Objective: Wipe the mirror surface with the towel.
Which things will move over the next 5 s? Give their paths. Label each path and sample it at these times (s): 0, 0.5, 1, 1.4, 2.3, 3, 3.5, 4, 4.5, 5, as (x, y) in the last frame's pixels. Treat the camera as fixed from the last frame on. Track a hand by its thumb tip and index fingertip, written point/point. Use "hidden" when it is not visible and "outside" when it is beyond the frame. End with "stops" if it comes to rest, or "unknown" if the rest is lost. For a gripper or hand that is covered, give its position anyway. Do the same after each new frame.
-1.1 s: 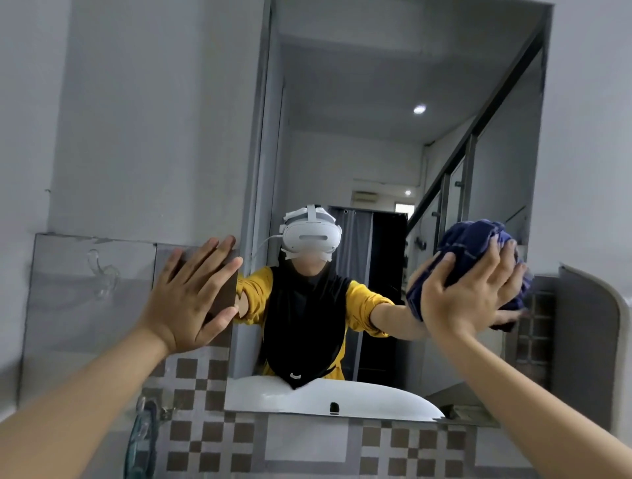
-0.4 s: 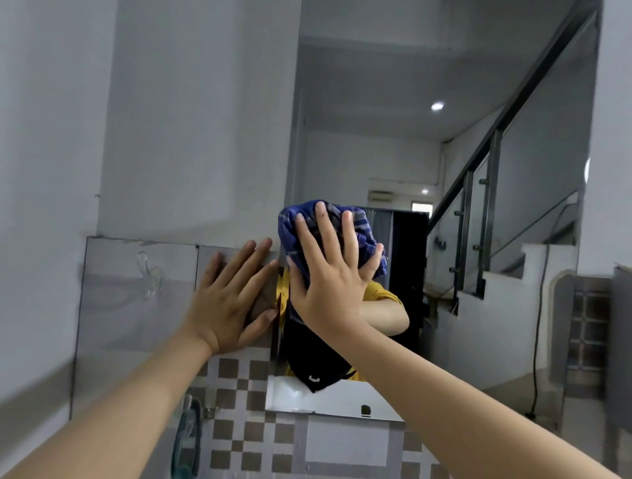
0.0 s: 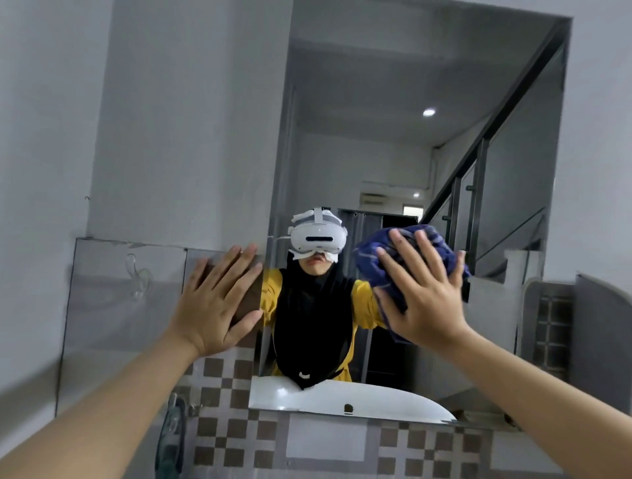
blue plaid towel: (407, 272) (513, 294) (451, 313) (333, 285) (437, 312) (467, 348) (365, 325) (294, 339) (402, 371) (476, 394)
left hand: (260, 307)/(260, 261) (268, 323)/(267, 279) (263, 327)/(262, 281) (262, 336)/(254, 288) (250, 380)/(254, 325) (251, 379)/(253, 323) (250, 378)/(251, 324) (247, 380)/(249, 326) (245, 385)/(247, 328) (246, 385)/(247, 328)
right hand: (379, 282)/(379, 246) (485, 287)/(512, 262) (424, 309)/(453, 286) (296, 287)/(311, 251) (408, 320)/(411, 289) (450, 340)/(486, 328) (334, 316)/(360, 289) (269, 356)/(266, 320) (374, 382)/(380, 349) (465, 392)/(506, 383)

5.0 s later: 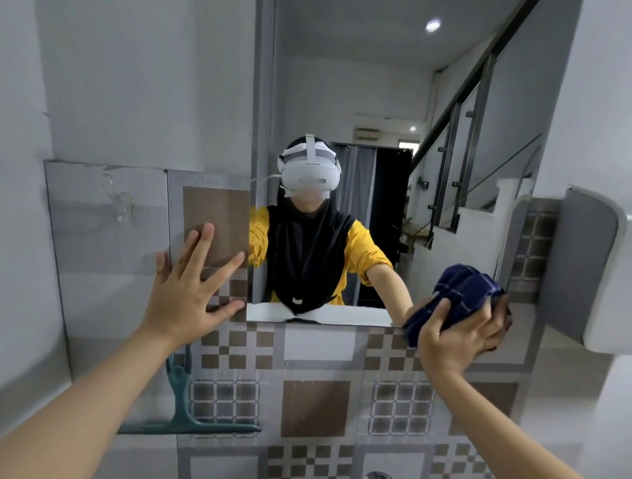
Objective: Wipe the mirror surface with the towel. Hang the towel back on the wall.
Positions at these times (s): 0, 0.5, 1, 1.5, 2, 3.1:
blue plaid towel: (456, 302) (330, 306) (235, 332) (155, 344) (76, 348) (113, 219)
left hand: (243, 301)/(239, 252) (241, 301)/(238, 249) (195, 264)/(216, 265) (168, 277)/(176, 257) (83, 254)/(87, 232) (40, 168)/(69, 152)
right hand: (446, 301)/(484, 292) (315, 301)/(352, 296) (237, 316)/(249, 291) (161, 317)/(170, 271) (59, 299)/(90, 244) (103, 176)/(102, 144)

